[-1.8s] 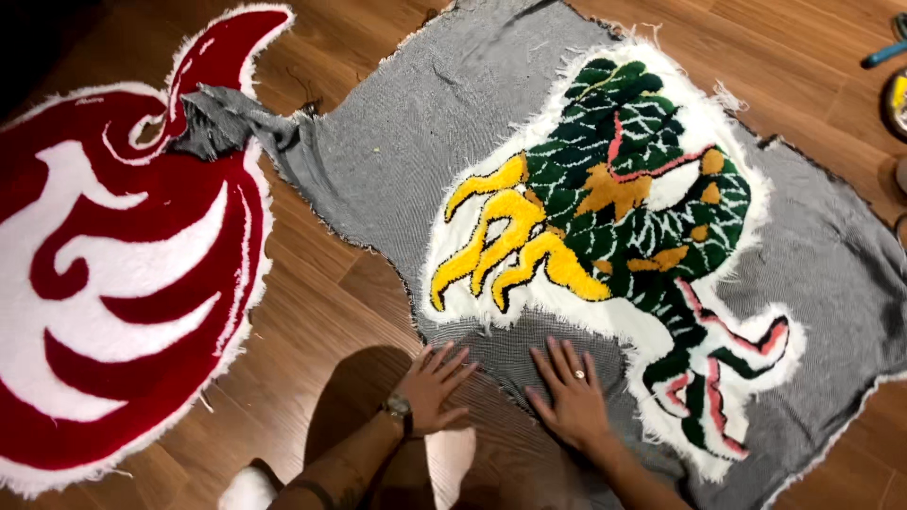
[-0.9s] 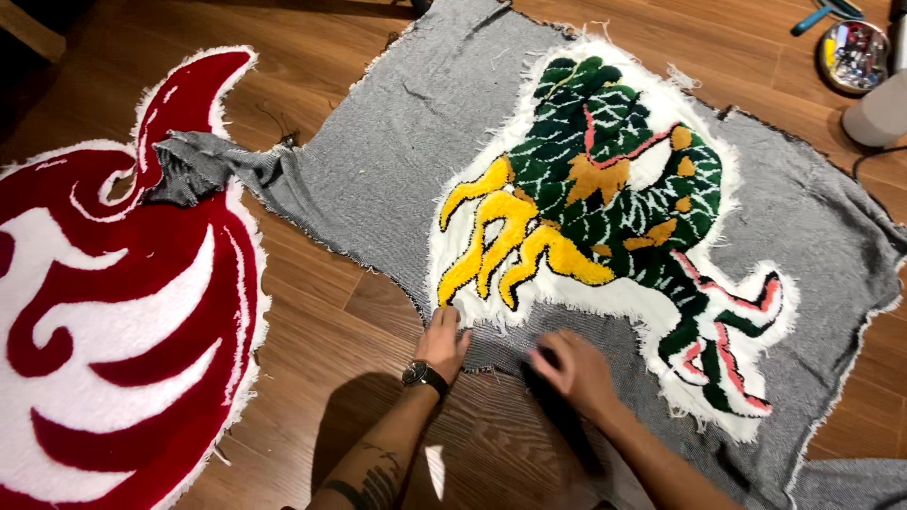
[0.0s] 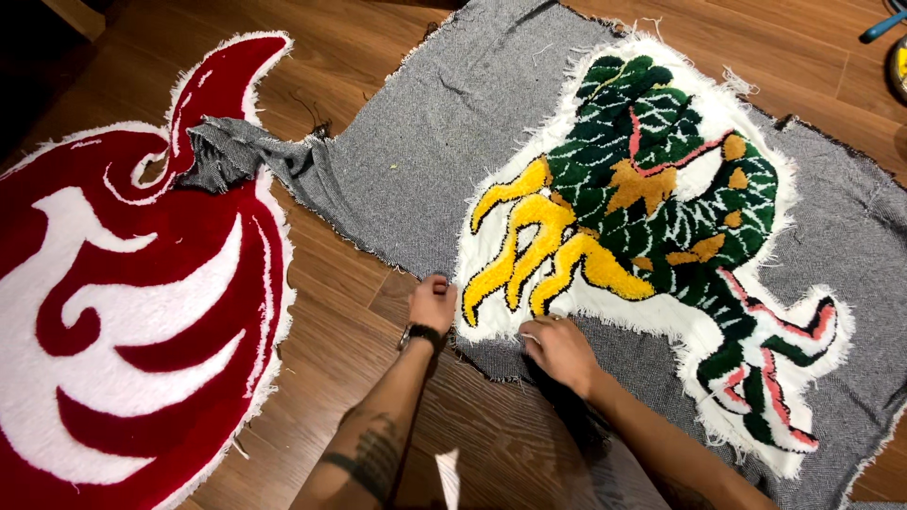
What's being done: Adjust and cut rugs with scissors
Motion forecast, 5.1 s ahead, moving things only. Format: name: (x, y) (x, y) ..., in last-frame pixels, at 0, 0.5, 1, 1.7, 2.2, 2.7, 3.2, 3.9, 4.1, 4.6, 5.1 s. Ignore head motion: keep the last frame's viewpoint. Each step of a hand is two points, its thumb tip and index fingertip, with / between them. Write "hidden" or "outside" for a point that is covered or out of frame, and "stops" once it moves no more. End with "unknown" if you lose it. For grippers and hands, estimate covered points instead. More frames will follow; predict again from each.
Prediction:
green and yellow tufted dragon rug: (638, 234) (635, 231) (632, 231) (633, 231) (633, 224) (628, 221) (630, 214) stops
left hand: (453, 288)/(448, 285) (445, 285)/(444, 289) (458, 262)/(452, 260) (441, 257)/(442, 259) (464, 234)/(458, 233) (456, 235)/(454, 236) (470, 229)/(469, 216) (519, 235)/(488, 208) (552, 243)/(531, 211) (547, 258)/(524, 221) (584, 276)/(569, 236)
right hand: (532, 342)/(521, 337) (527, 340)/(518, 335) (573, 318)/(573, 314) (556, 329)/(554, 325) (518, 228)/(522, 236) (497, 176)/(495, 177) (487, 185)/(486, 175) (527, 188)/(538, 158) (531, 187)/(542, 157) (631, 208)/(652, 178) (662, 256)/(680, 226)

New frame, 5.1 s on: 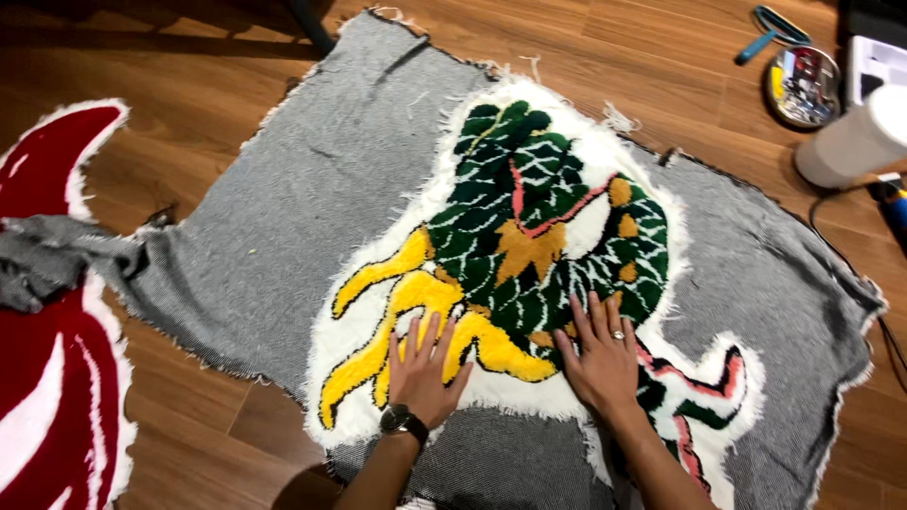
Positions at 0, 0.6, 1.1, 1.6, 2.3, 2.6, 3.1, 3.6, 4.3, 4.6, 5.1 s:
left hand: (474, 365)/(454, 320) (596, 390)/(586, 335) (635, 384)/(636, 329) (639, 368)/(628, 291) (666, 324)/(667, 260) (631, 306)/(634, 257) (570, 208)/(550, 167) (544, 200)/(539, 160) (530, 132)/(516, 94) (517, 138)/(513, 114) (517, 146)/(499, 94)
right hand: (553, 334)/(570, 295) (591, 397)/(621, 356) (686, 394)/(706, 371) (698, 356)/(739, 341) (699, 310)/(731, 296) (644, 252)/(648, 227) (629, 252)/(642, 227) (551, 156)/(562, 135) (529, 155)/(559, 126) (487, 94)/(495, 87) (502, 141)/(520, 117)

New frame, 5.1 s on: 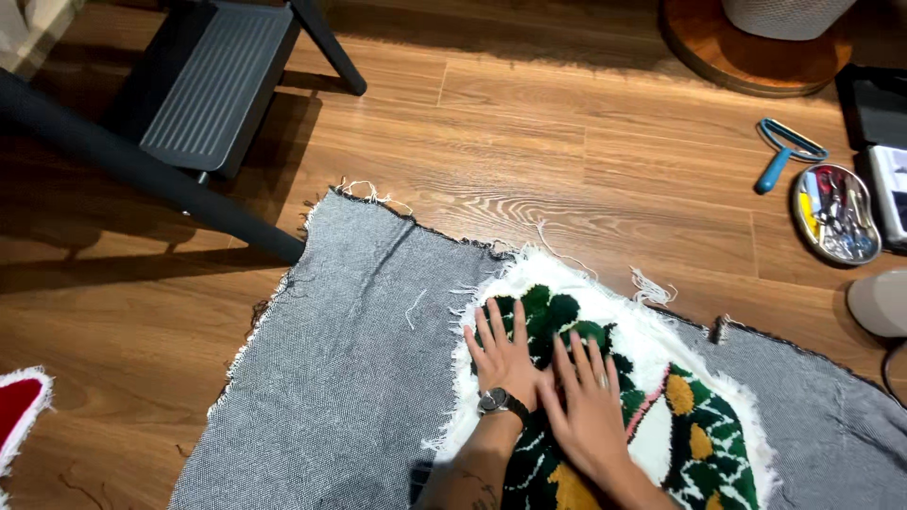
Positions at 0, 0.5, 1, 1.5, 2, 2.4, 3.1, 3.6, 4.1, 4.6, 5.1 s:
left hand: (548, 355)/(518, 302) (561, 349)/(518, 301) outside/(528, 468) outside/(535, 461) outside outside outside outside outside outside outside
right hand: (540, 383)/(551, 339) (535, 464)/(575, 405) (543, 467)/(572, 409) outside outside outside outside outside outside outside outside

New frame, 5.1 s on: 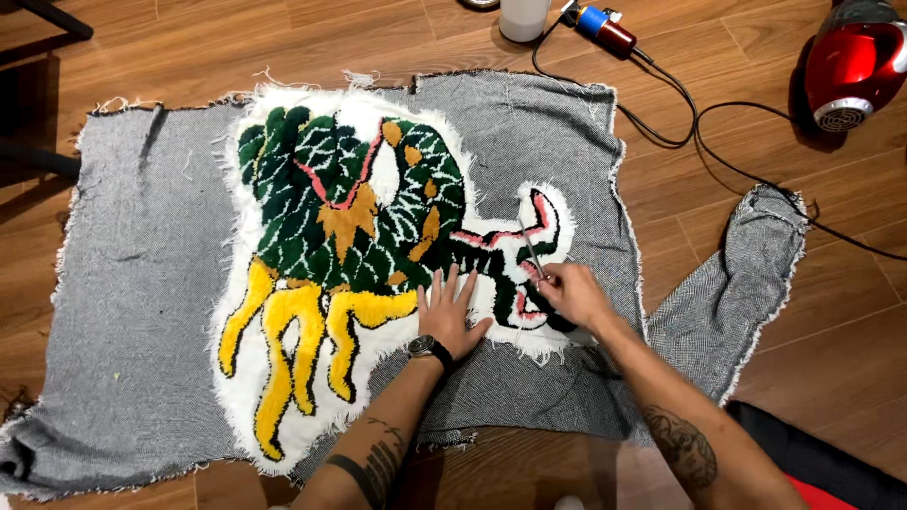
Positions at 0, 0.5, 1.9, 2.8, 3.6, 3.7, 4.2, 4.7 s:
gray backing cloth: (153, 276) (153, 276) (153, 276) (153, 276) (153, 276) (153, 276) (229, 402) (232, 420)
metal scissors: (534, 259) (582, 228) (662, 194) (665, 220) (677, 281) (671, 282) (678, 320) (672, 328)
left hand: (489, 319)/(474, 271) (498, 296)/(477, 250) (468, 216)/(423, 188) (620, 306)/(607, 305) (647, 333)/(640, 328) (624, 357)/(601, 359) (587, 410)/(560, 413) (593, 404)/(563, 408)
right hand: (538, 292)/(536, 285) (576, 252)/(580, 244) (668, 214)/(668, 218) (671, 234)/(664, 230) (692, 287)/(703, 291) (688, 290)/(694, 294) (714, 335)/(697, 333) (685, 353)/(674, 336)

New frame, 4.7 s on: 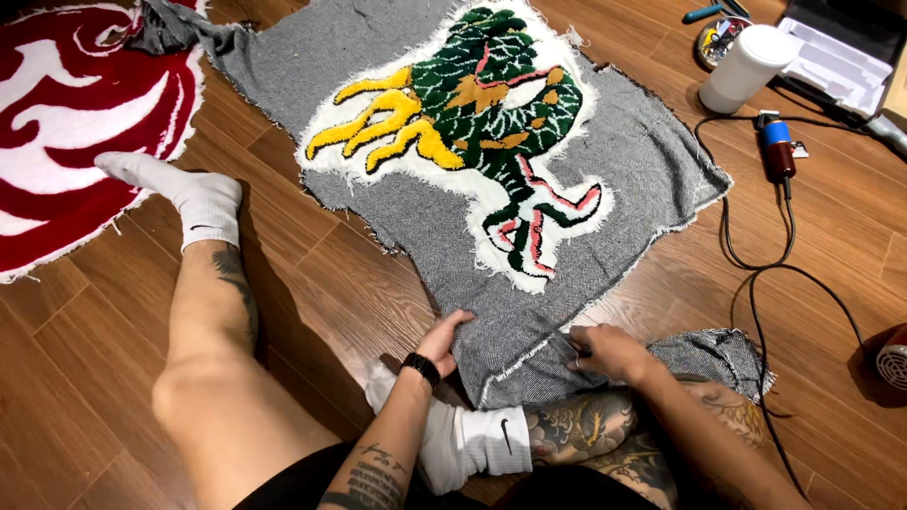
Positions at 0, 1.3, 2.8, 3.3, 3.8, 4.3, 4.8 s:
gray backing cloth: (319, 68) (310, 66) (332, 59) (335, 57) (344, 55) stops
metal scissors: (578, 344) (523, 352) (600, 278) (600, 326) (593, 332) (594, 330) (588, 324)
left hand: (476, 313)/(460, 318) (466, 389)/(451, 358) (539, 357)/(530, 356) (559, 328)/(556, 327) (565, 317)/(565, 314) stops
right hand: (567, 366)/(573, 352) (538, 380)/(539, 363) (592, 298)/(598, 290) (611, 326)/(613, 360) (587, 333)/(594, 362) (588, 342)/(603, 362) (575, 320)/(581, 350)

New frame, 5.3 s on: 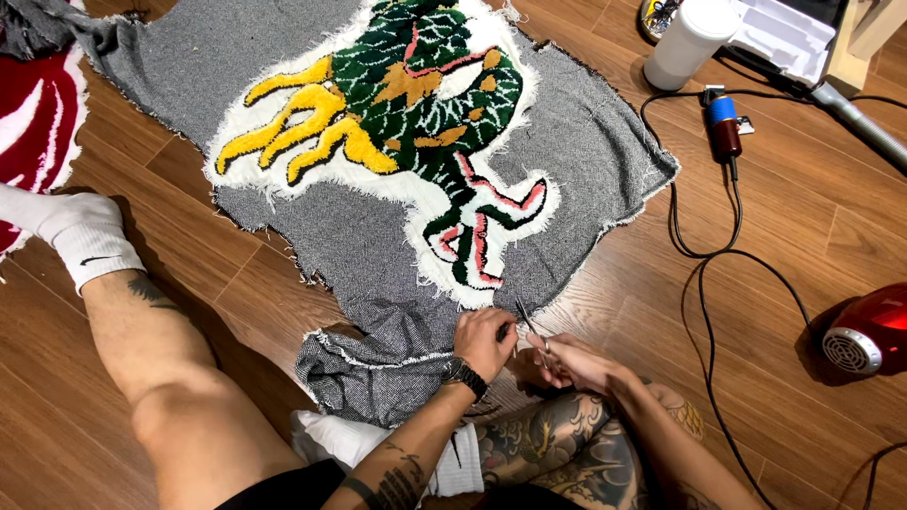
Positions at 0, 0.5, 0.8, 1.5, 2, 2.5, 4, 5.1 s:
metal scissors: (534, 336) (547, 352) (582, 315) stops
left hand: (513, 325)/(517, 322) (480, 321)/(488, 299) (480, 311)/(492, 299) (475, 283)/(475, 286) (477, 291)/(475, 292) (492, 320)/(495, 284) (508, 327)/(499, 288) (490, 311)/(486, 278)
right hand: (526, 341)/(537, 365) (560, 373)/(562, 369) (587, 345)/(592, 323) (496, 286)/(492, 284) (504, 284)/(505, 284) (515, 293)/(523, 283) (517, 302)/(508, 282) (506, 300)/(500, 298)

